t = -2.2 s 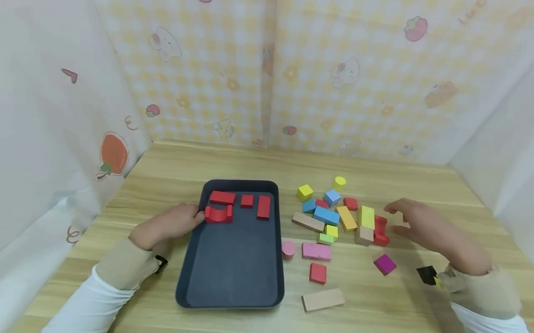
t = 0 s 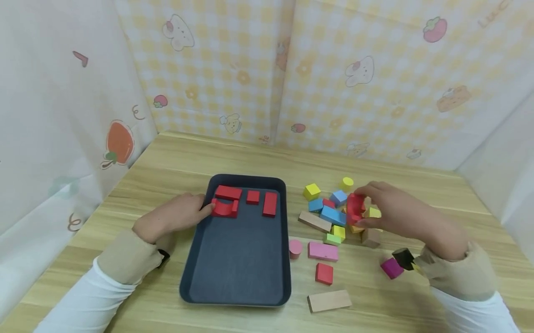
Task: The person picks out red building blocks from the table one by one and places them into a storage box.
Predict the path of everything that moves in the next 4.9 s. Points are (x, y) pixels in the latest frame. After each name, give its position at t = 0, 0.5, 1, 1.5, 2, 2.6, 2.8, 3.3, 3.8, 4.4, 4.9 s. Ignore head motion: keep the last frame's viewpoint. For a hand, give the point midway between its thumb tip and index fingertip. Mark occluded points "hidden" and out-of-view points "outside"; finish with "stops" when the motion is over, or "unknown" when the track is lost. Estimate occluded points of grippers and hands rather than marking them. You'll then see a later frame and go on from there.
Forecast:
red arch block: (355, 210) (320, 201) (292, 205) (264, 213) (251, 216) stops
left hand: (205, 209) (201, 218) (195, 225) stops
right hand: (354, 213) (319, 205) (290, 209) (260, 215) (248, 218) (243, 219) (243, 218) (256, 209) (281, 226) (308, 252) (314, 265)

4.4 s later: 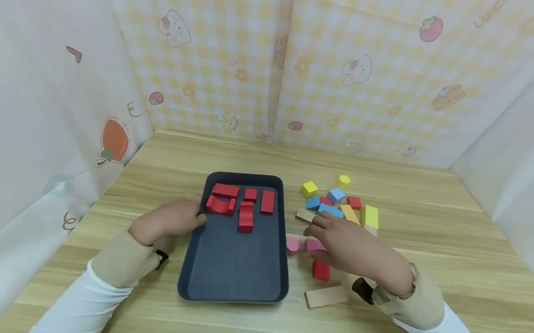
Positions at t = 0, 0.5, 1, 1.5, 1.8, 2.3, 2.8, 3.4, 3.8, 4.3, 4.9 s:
red square block: (321, 270) (321, 270) (321, 270) (321, 271) (321, 271) (320, 270) (319, 272) (319, 271) (317, 268) (315, 264) (303, 247)
right hand: (306, 250) (312, 262) (314, 266) (316, 265) (318, 263) (316, 276) (314, 275) (318, 275) (316, 270) (314, 267) (299, 251)

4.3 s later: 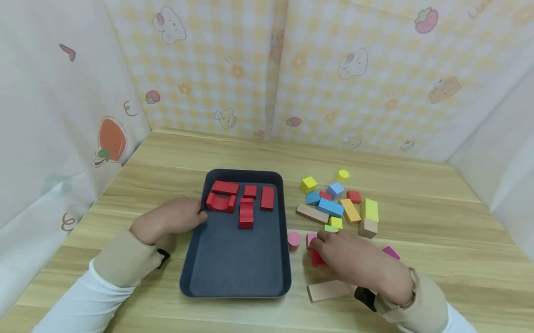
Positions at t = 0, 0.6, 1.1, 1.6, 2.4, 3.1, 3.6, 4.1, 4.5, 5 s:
red square block: (317, 258) (305, 242) (290, 226) (276, 220) (266, 221) (266, 223) stops
right hand: (316, 261) (301, 246) (284, 231) (270, 224) (263, 227) (263, 228) (277, 212) (304, 192) (314, 189) (319, 194)

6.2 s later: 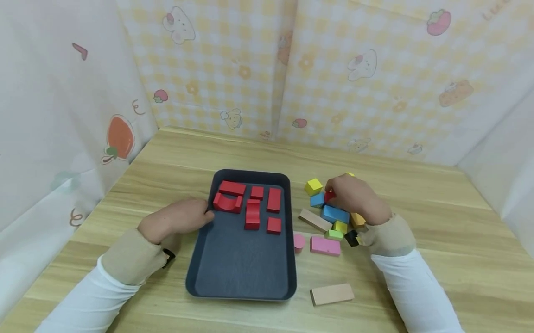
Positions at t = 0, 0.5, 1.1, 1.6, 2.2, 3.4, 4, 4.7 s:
red square block: (330, 196) (307, 191) (258, 197) (231, 214) (226, 225) (223, 226) (228, 221) (228, 221)
right hand: (325, 199) (302, 196) (257, 203) (231, 217) (227, 228) (222, 226) (236, 222) (277, 204)

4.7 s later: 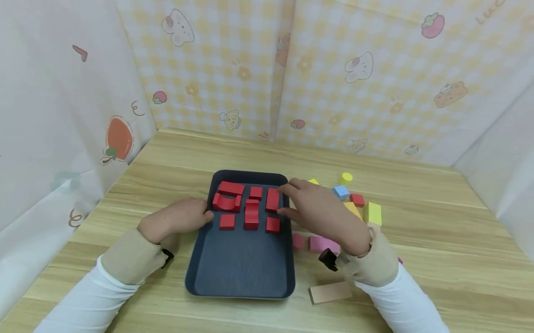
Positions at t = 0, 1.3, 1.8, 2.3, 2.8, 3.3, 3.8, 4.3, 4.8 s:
red square block: (357, 200) (357, 200) (357, 198) (360, 193) (333, 195) (308, 199) (276, 207) (244, 225) (234, 242)
right hand: (276, 204) (355, 196) (354, 201) (354, 201) (331, 203) (305, 207) (272, 213) (241, 228) (234, 243)

